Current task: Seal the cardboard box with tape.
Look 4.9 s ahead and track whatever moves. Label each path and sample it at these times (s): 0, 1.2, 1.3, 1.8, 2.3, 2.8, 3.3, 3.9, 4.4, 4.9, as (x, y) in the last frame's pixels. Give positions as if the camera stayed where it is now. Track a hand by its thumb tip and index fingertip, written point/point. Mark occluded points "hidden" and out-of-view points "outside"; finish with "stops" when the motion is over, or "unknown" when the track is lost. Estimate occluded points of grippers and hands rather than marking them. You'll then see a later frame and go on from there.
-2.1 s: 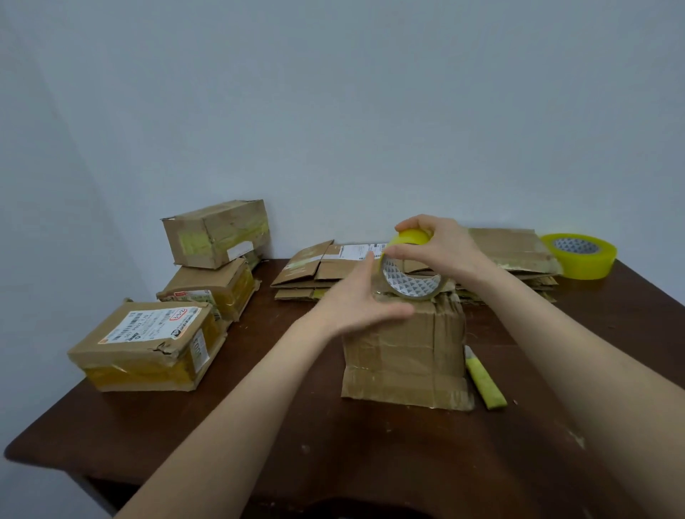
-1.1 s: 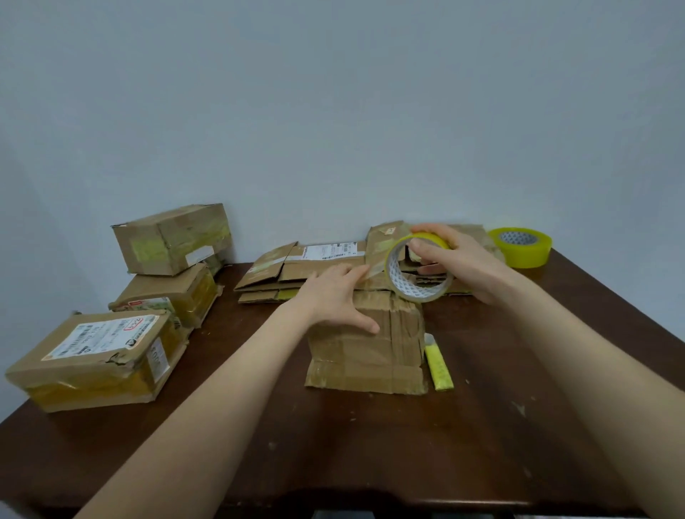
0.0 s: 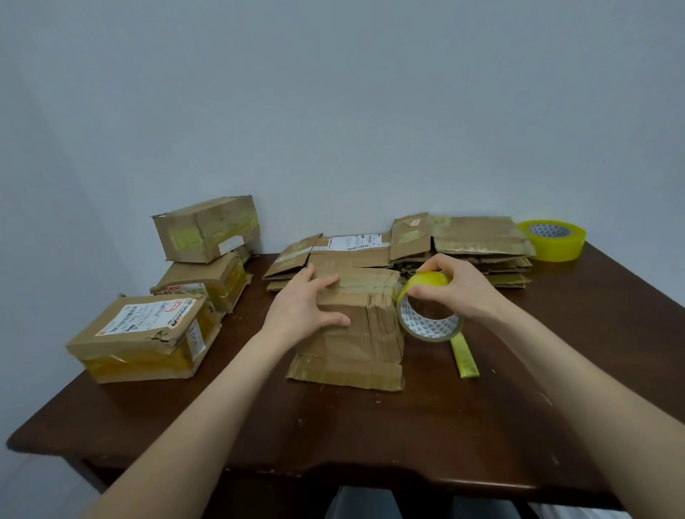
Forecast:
small brown cardboard box: (349, 330) (341, 321) (341, 320) (343, 317) (358, 300) (344, 310) (344, 310) (346, 311) (341, 319) (341, 319)
thin yellow tape roll: (429, 307) (461, 324) (482, 338) (482, 338) (482, 338) (473, 313) (466, 316) (477, 327) (482, 327) (491, 328)
yellow utility knife: (462, 353) (462, 353) (462, 353) (491, 281) (406, 229) (388, 252) (378, 259) (394, 260) (395, 290) (396, 298)
left hand: (353, 320)/(341, 271) (400, 310)/(394, 272) (408, 311)/(398, 270) (405, 283)/(401, 263) (407, 237)/(404, 252) (394, 258)/(389, 263) (386, 264)/(377, 273) (392, 265)/(397, 275) (398, 287)/(394, 285) (400, 291)/(397, 289)
right hand: (405, 290)/(417, 277) (433, 313)/(446, 279) (451, 337)/(471, 308) (486, 288)/(497, 296) (461, 265)/(469, 260) (410, 283)/(420, 303) (419, 296)/(431, 287) (431, 294)/(431, 296) (437, 290)/(436, 296) (436, 290)/(436, 297)

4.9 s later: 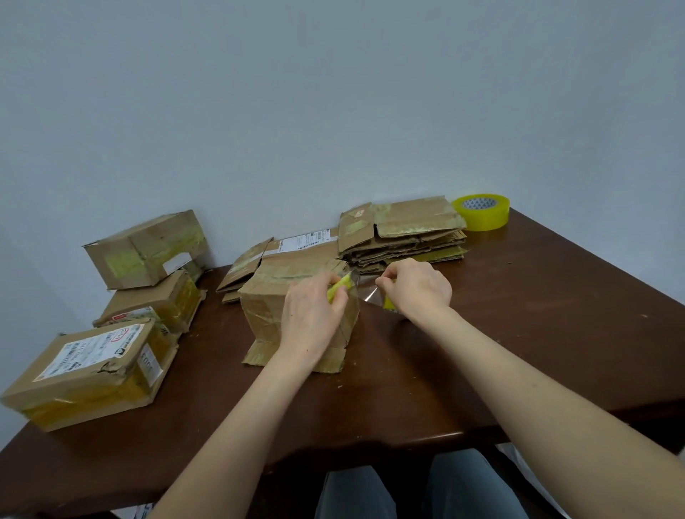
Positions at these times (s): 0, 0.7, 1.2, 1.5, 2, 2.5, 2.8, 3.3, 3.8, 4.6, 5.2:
thin yellow tape roll: (402, 293) (398, 297) (395, 301) (397, 302) (451, 263) (461, 257) (460, 259) (449, 254) (453, 281) stops
yellow utility knife: (340, 286) (342, 290) (344, 291) (344, 288) (399, 292) (418, 321) stops
left hand: (343, 279)/(341, 278) (341, 282)/(340, 280) (344, 283)/(343, 286) (341, 282)/(340, 284) (394, 292)/(392, 286) (446, 242)/(434, 232) (440, 241)/(442, 247) (430, 236)/(427, 240) (288, 220)/(292, 226) (287, 274)/(274, 290) (260, 271)/(261, 294)
right hand: (379, 272)/(380, 279) (381, 275)/(382, 280) (377, 278)/(377, 284) (378, 274)/(379, 279) (439, 227)/(436, 233) (450, 232)/(448, 235) (445, 235)/(445, 239) (435, 252)/(438, 227) (402, 251)/(405, 240) (310, 273)/(329, 279) (317, 263)/(338, 287)

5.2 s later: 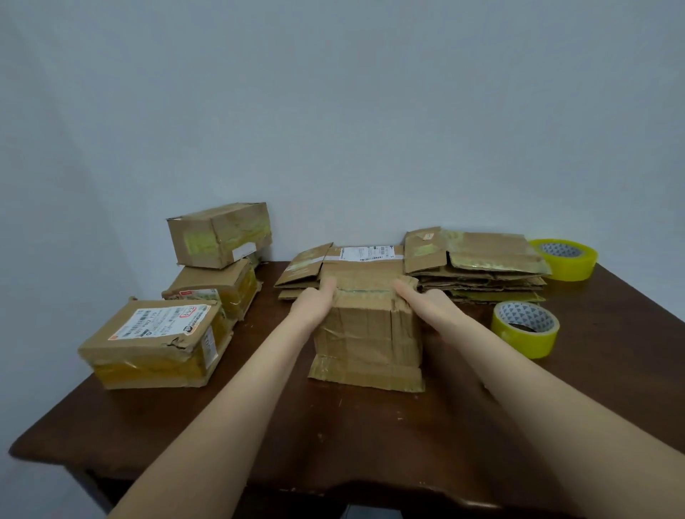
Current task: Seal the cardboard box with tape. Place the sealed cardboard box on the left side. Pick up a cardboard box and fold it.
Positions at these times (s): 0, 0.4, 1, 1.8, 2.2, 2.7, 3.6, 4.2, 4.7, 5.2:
small brown cardboard box: (367, 334) (279, 243) (168, 274) (160, 276) stops
cardboard box with white label and printed flaps: (345, 263) (345, 263) (345, 263) (346, 269) (352, 266) (338, 241) (379, 308) (375, 304) (367, 307) (367, 303)
left hand: (330, 278)/(323, 299) (209, 204)/(211, 223) (113, 269)/(93, 255) (326, 277)/(312, 279) (320, 265)/(289, 258) (286, 220)/(280, 221) (341, 327)/(303, 261) (322, 298)/(309, 267) (326, 269)/(307, 256) (350, 277)/(320, 237)
right hand: (393, 282)/(406, 310) (307, 238)/(317, 215) (220, 288)/(226, 247) (382, 269)/(388, 268) (385, 264)/(397, 259) (385, 272)/(388, 260) (417, 325)/(440, 271) (415, 322)/(443, 238) (419, 295)/(419, 265) (406, 297)/(430, 241)

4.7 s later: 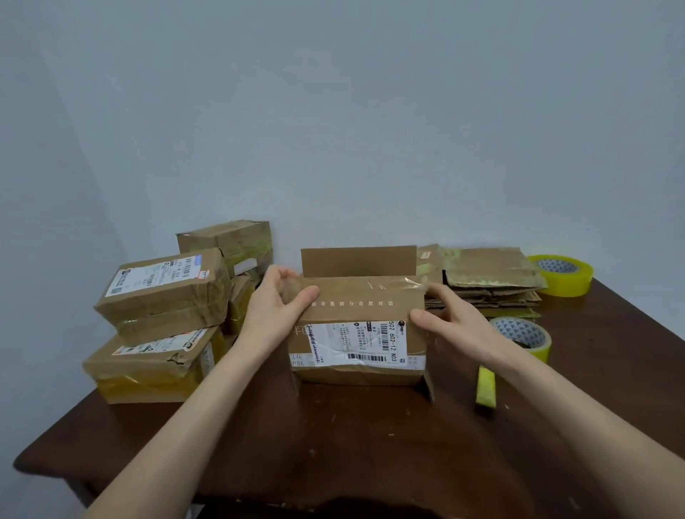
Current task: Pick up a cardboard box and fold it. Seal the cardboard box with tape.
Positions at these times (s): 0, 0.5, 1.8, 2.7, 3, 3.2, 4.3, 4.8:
thin yellow tape roll: (520, 341) (520, 341) (520, 341) (513, 338) (453, 279) (396, 292) (395, 296) (385, 295)
cardboard box with white label and printed flaps: (359, 323) (359, 319) (373, 346) (383, 347) stops
left hand: (319, 287)/(302, 275) (342, 294)/(316, 256) (380, 354)/(373, 304) (383, 364)/(383, 305) (381, 352)/(380, 306) (355, 299)/(361, 297) (304, 295)/(302, 306) (318, 323)/(321, 340)
right hand: (407, 312)/(410, 283) (395, 314)/(422, 259) (378, 355)/(388, 303) (529, 344)/(518, 331) (462, 254)/(457, 271) (386, 259)/(399, 279) (363, 278)/(364, 258) (361, 279)/(375, 264)

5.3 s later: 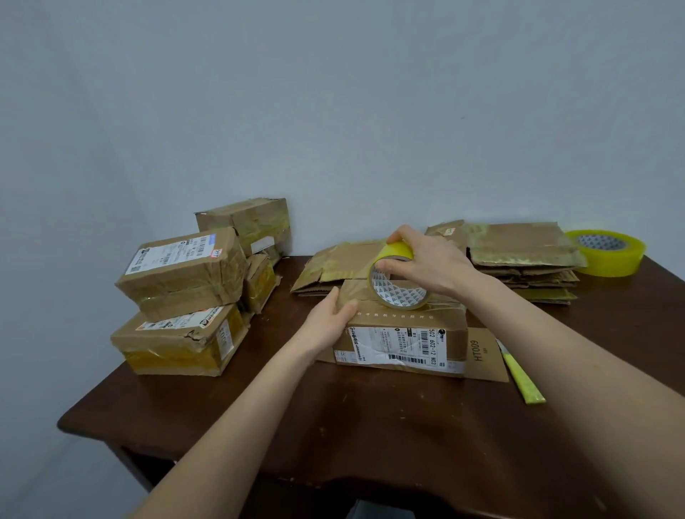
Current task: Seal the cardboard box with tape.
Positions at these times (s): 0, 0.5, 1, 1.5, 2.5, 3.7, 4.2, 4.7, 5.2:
thin yellow tape roll: (400, 276) (411, 276) (479, 279) (438, 279) (496, 337) (464, 305) (457, 315) (457, 315) (450, 310)
yellow utility knife: (521, 375) (521, 375) (521, 375) (521, 375) (521, 375) (521, 375) (538, 381) (479, 284) (426, 248)
cardboard box with white label and printed flaps: (400, 330) (410, 332) (412, 328) (380, 327) (377, 324) (376, 313) (369, 310) (372, 311) (374, 299)
left hand: (358, 298)/(335, 284) (405, 339)/(368, 274) (402, 340)/(374, 275) (419, 344)/(400, 278) (451, 334)/(414, 282) (429, 309)/(428, 286) (424, 323)/(424, 272) (443, 268)/(445, 259) (418, 258)/(415, 268)
right hand: (373, 258)/(389, 240) (410, 267)/(419, 247) (451, 260)/(451, 241) (420, 265)/(428, 241) (461, 321)/(459, 303) (446, 290)/(455, 264) (503, 361)/(536, 353) (463, 283)/(481, 286) (448, 275)/(461, 275)

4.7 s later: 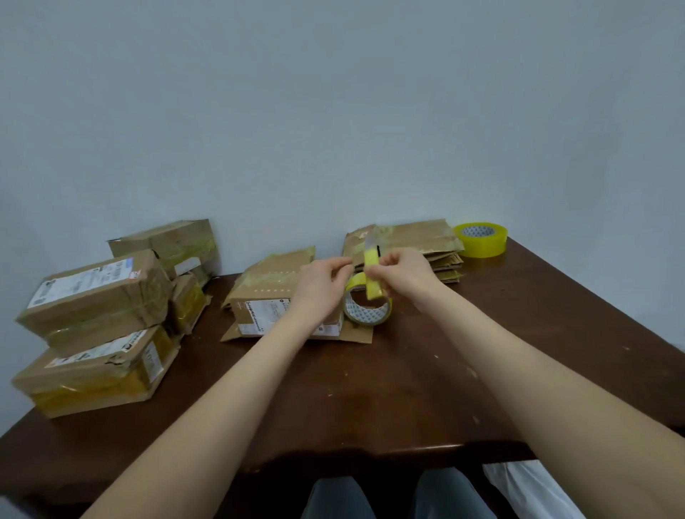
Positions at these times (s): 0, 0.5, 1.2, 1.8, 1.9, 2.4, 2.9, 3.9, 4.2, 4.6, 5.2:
thin yellow tape roll: (367, 301) (367, 300) (401, 307) (394, 308) (393, 307) (389, 307) (390, 307) (391, 310) (391, 310) (392, 311) (396, 307)
yellow utility knife: (371, 268) (331, 247) (334, 264) (331, 281) (329, 282) (334, 293) (339, 296) (341, 299) (343, 299) (344, 301) (339, 289)
left hand: (348, 260)/(350, 254) (330, 256)/(329, 266) (329, 273)/(330, 281) (325, 283)/(331, 284) (324, 286)/(327, 282) (332, 291)/(332, 293) (340, 298)/(340, 295) (343, 302)/(341, 302) (344, 300)/(341, 302) (344, 304)/(342, 306) (340, 293)/(338, 296)
right hand: (366, 271)/(379, 272) (358, 268)/(372, 269) (375, 288)/(378, 285) (371, 290)/(367, 286) (370, 282)/(370, 286) (371, 282)/(372, 285) (371, 283)/(372, 285) (374, 286)/(375, 292) (374, 285)/(376, 291) (375, 285)/(375, 291) (382, 280)/(381, 287)

